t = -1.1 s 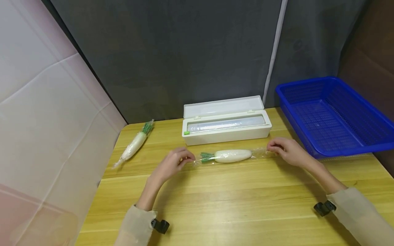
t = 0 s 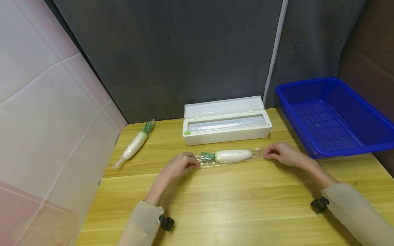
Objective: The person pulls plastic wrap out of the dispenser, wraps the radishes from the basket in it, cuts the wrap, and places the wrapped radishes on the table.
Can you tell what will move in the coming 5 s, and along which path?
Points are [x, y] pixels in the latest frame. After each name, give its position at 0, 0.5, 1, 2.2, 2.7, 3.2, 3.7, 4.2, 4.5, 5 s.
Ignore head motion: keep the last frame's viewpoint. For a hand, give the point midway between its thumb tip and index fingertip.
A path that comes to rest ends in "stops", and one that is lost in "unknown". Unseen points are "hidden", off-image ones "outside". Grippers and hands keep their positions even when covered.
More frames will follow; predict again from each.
white radish with green top: [228, 156] [228, 156] [228, 155] [228, 156] [228, 155] [230, 144] [227, 138] [224, 137] [224, 132] [224, 127]
sheet of clear plastic wrap: [231, 157] [230, 156] [230, 155] [228, 156] [228, 155] [228, 145] [227, 139] [224, 137] [224, 132] [225, 127]
left hand: [190, 166] [191, 163] [190, 161] [199, 155] [197, 155] [195, 148] [188, 138] [184, 132] [182, 131] [182, 128]
right hand: [256, 157] [255, 155] [255, 153] [233, 156] [234, 154] [239, 142] [243, 136] [245, 137] [250, 129] [254, 124]

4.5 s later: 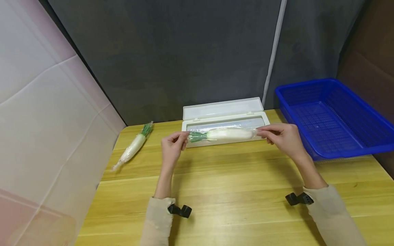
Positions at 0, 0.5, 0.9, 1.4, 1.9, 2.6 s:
right hand: [249, 131] [254, 127] [258, 123] stops

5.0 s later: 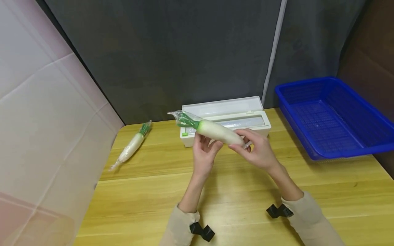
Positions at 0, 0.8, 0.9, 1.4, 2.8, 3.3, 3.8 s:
white radish with green top: [213, 131] [201, 129] [197, 127] [181, 124] [162, 125] [163, 129] hidden
sheet of clear plastic wrap: [212, 130] [200, 128] [196, 127] [181, 124] [162, 125] [163, 129] hidden
left hand: [207, 132] [193, 132] [189, 130] [174, 127] [155, 126] [155, 130] unknown
right hand: [223, 141] [219, 141] [219, 142] [226, 134] [245, 125] [247, 126] unknown

